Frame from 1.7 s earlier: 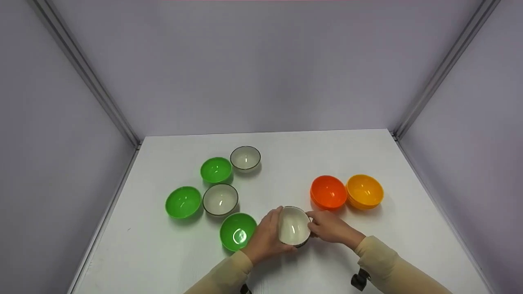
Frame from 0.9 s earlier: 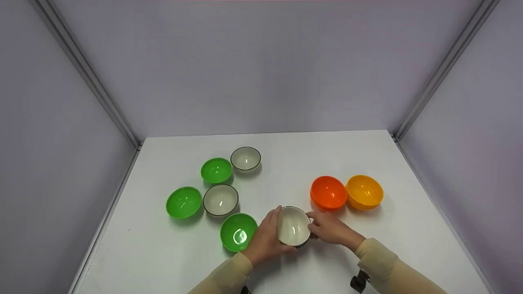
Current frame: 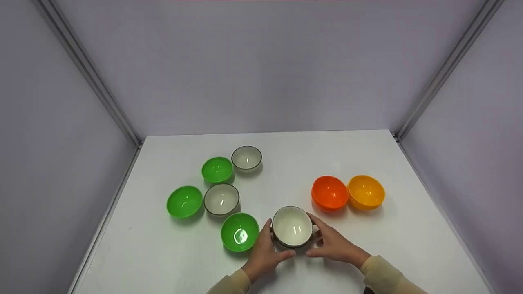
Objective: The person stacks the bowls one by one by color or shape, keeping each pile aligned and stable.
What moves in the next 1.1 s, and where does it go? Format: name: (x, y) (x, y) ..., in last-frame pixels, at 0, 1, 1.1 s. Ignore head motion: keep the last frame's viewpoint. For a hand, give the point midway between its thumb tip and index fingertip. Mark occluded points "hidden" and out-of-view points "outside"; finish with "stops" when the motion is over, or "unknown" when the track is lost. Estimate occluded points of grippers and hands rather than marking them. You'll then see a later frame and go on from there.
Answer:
white ceramic bowl with handle: (292, 226) (293, 208) (293, 206)
white ceramic bowl with thin rim: (292, 246) (293, 227) (293, 225)
left hand: (281, 234) (285, 216) (284, 214)
right hand: (305, 231) (299, 218) (299, 216)

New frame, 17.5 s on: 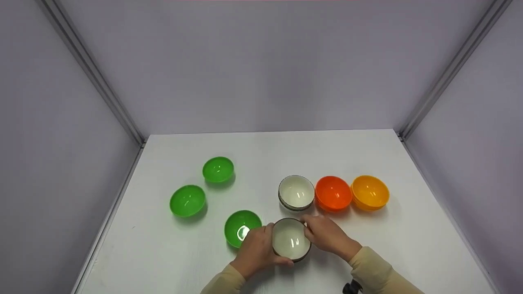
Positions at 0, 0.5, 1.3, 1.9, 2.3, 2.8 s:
dark-rimmed ceramic bowl: hidden hidden (290, 260) (288, 259) (280, 249) (270, 237)
dark-rimmed ceramic bowl: (291, 238) (291, 238) (289, 239) (288, 237) (280, 228) (269, 217)
left hand: (283, 247) (283, 245) (271, 252) (275, 258) (266, 246) (260, 236)
right hand: (301, 226) (301, 226) (309, 232) (300, 247) (291, 239) (280, 229)

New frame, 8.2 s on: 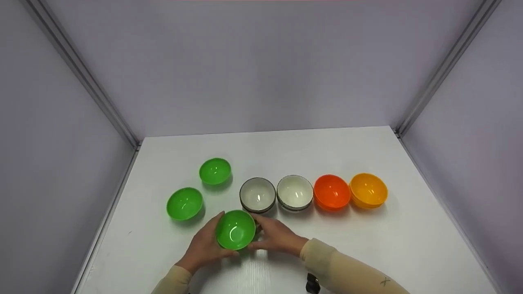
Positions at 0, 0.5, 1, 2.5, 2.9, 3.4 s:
green plastic bowl: (235, 229) (259, 237) (279, 241) (289, 243) stops
left hand: (229, 232) (252, 239) (272, 241) (281, 244) (279, 244) (274, 241)
right hand: (244, 231) (268, 237) (286, 239) (297, 244) stops

